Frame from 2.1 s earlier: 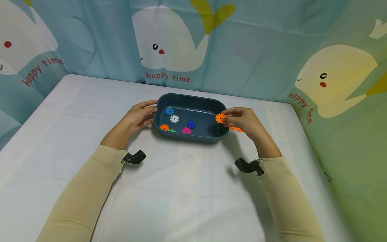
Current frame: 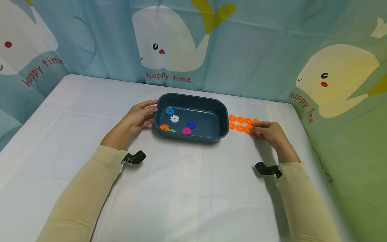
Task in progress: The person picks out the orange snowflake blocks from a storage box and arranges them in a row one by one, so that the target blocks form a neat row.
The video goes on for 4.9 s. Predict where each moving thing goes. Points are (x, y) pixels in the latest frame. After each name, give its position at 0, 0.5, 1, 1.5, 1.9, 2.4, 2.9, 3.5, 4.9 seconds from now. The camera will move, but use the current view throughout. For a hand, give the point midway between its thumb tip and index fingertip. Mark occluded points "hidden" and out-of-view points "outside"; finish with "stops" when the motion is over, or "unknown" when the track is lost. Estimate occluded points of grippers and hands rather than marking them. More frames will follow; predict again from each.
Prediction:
right hand: (259, 127) (259, 128) (259, 127) (257, 114) (226, 104) (186, 114) (174, 122) (170, 126) (171, 126)

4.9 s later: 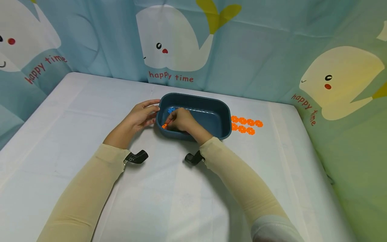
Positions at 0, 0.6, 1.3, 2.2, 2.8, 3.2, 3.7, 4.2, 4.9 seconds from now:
orange snowflake block: (166, 126) (167, 125) (170, 125) (176, 125) (184, 125) (189, 124) (194, 124) (199, 123) (208, 121)
right hand: (174, 126) (175, 124) (179, 122) (186, 123) (194, 123) (199, 122) (204, 122) (209, 121) (218, 120)

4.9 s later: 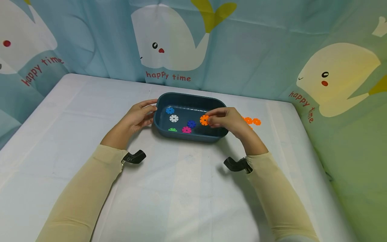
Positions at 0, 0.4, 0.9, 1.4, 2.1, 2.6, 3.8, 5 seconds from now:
orange snowflake block: (205, 120) (212, 120) (219, 120) (231, 119) (245, 120) (251, 123) (257, 128) (257, 130)
right hand: (215, 119) (222, 118) (230, 118) (240, 118) (254, 118) (259, 121) (267, 128) (267, 129)

